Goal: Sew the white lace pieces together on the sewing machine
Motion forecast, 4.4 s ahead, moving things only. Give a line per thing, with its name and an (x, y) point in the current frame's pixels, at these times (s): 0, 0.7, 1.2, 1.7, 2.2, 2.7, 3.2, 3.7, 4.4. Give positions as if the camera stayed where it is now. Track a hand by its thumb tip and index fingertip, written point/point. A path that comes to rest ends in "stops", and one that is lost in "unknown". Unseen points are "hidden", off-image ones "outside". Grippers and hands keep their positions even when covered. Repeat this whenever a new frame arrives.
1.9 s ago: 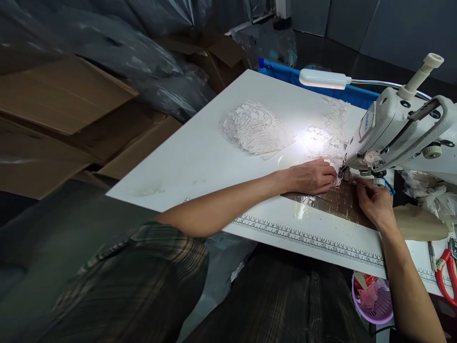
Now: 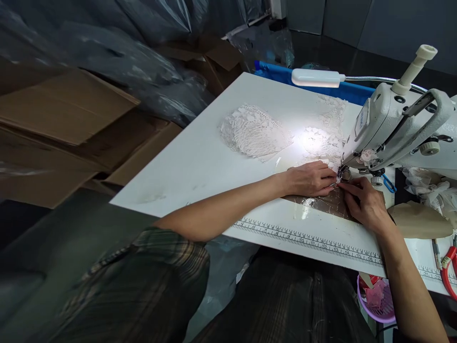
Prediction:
white lace piece: (333, 168) (333, 162) (332, 158) (331, 156) (330, 154) (331, 154) (328, 160) stops
white lace piece: (253, 131) (253, 131) (253, 131) (253, 131) (253, 131) (253, 131) (253, 133) (304, 191) (327, 198)
left hand: (331, 186)/(333, 185) (332, 187)/(331, 184) (331, 188)/(333, 182) (331, 188)/(336, 177) (331, 176)/(335, 163) (324, 164)/(331, 155) (271, 147)/(268, 150) (303, 171)/(303, 164) (330, 209)/(333, 209)
right hand: (347, 191)/(337, 182) (345, 192)/(335, 183) (342, 191)/(337, 182) (360, 173)/(354, 187) (358, 182)/(359, 187) (353, 190)/(353, 186) (351, 193)/(347, 185) (350, 191)/(348, 184) (334, 219)/(332, 180)

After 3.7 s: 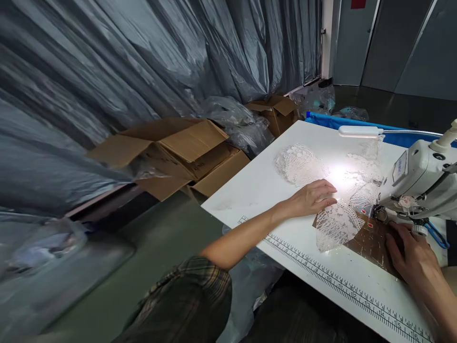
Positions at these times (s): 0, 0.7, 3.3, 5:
white lace piece: (364, 196) (364, 196) (349, 202) (355, 200)
white lace piece: (337, 223) (362, 236) (349, 243) (349, 243)
left hand: (338, 203)/(338, 196) (365, 248)/(368, 250) (356, 197)/(359, 196) (362, 190)/(358, 183)
right hand: (388, 233)/(384, 223) (369, 261)/(367, 218) unknown

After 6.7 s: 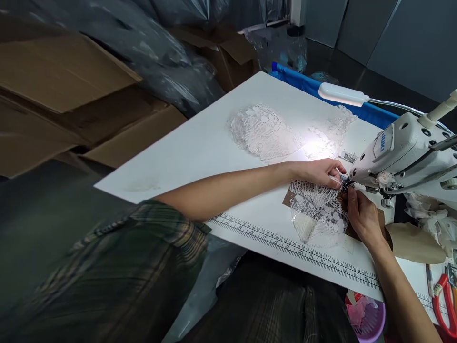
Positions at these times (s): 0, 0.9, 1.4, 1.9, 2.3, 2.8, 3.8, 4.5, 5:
white lace piece: (318, 188) (318, 183) (333, 164) (337, 144) stops
white lace piece: (319, 216) (319, 216) (319, 216) (316, 209) (317, 213) (317, 215) (320, 193) (333, 183) (331, 186)
left hand: (340, 188)/(347, 177) (339, 166)/(322, 171) (343, 202)/(336, 201) (325, 197)/(325, 191) (325, 209)/(334, 199) (325, 201)/(331, 205) (340, 180)/(338, 176) (329, 190)/(326, 193) (326, 200)/(322, 204)
right hand: (349, 185)/(343, 200) (370, 200)/(368, 204) (364, 204)/(360, 218) (349, 208)/(339, 201) (325, 213)/(320, 200) (328, 216)/(317, 215) (341, 207)/(330, 197) (343, 216)/(330, 210) (341, 216)/(327, 211)

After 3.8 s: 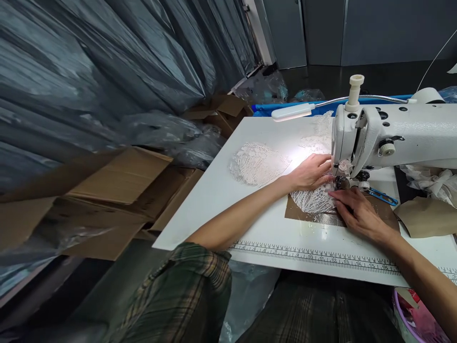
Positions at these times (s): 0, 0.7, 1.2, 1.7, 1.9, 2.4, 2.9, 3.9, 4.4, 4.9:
white lace piece: (316, 195) (323, 182) (325, 186) (324, 190) (325, 189) (324, 190) (324, 190) (325, 191) (324, 188) (325, 185)
left hand: (332, 177)/(331, 174) (321, 190)/(321, 193) (323, 200)/(323, 205) (329, 210)/(328, 210) (329, 204)/(331, 196) (322, 209)/(326, 208) (323, 200)/(327, 202) (324, 204)/(327, 208) (326, 206)/(327, 203) (327, 203)/(330, 193)
right hand: (337, 201)/(327, 196) (344, 209)/(330, 207) (342, 210)/(329, 210) (344, 204)/(331, 202) (342, 202)/(328, 196) (354, 196)/(343, 194) (347, 211)/(332, 213) (345, 211)/(331, 211) (344, 211)/(329, 207) (344, 210)/(328, 207)

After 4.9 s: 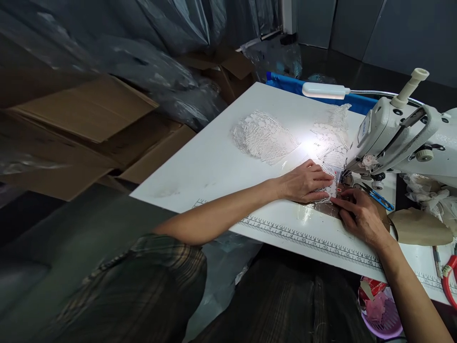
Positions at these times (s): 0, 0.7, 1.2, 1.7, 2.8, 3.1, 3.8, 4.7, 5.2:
white lace piece: (329, 178) (332, 176) (332, 176) (332, 174) (333, 170) (334, 169) (333, 166) (335, 171) (335, 171)
left hand: (328, 196)/(331, 187) (333, 187)/(338, 185) (332, 187)/(339, 185) (332, 188)/(338, 184) (333, 188)/(335, 190) (334, 184)/(336, 185) (331, 188)/(332, 187) (334, 185)/(332, 189) (335, 186)/(335, 190)
right hand: (342, 207)/(327, 199) (344, 205)/(330, 197) (343, 204)/(330, 196) (344, 203)/(331, 196) (344, 202)/(331, 194) (344, 200)/(333, 189) (354, 195)/(347, 184) (349, 197)/(339, 187) (347, 199)/(336, 190)

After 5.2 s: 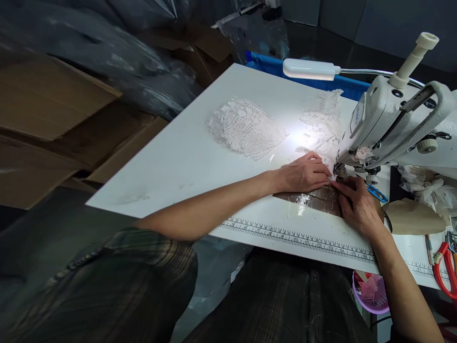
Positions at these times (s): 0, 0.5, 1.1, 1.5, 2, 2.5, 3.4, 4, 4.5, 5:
white lace piece: (327, 164) (327, 161) (326, 156) (327, 152) (326, 149) stops
white lace piece: (245, 127) (245, 127) (245, 127) (245, 127) (245, 127) (245, 127) (245, 127) (243, 125) (291, 180) (293, 182)
left hand: (327, 180)/(328, 184) (328, 180)/(328, 182) (324, 186)/(326, 186) (323, 188)/(327, 182) (324, 189)/(329, 178) (324, 189)/(331, 175) (318, 155)/(324, 145) (268, 144)/(264, 146) (294, 162)/(296, 157) (294, 162)/(290, 166)
right hand: (340, 192)/(329, 184) (341, 192)/(328, 182) (340, 192)/(329, 180) (339, 189)/(331, 177) (342, 187)/(336, 179) (353, 176)/(349, 177) (346, 188)/(342, 179) (341, 195)/(335, 185) unknown

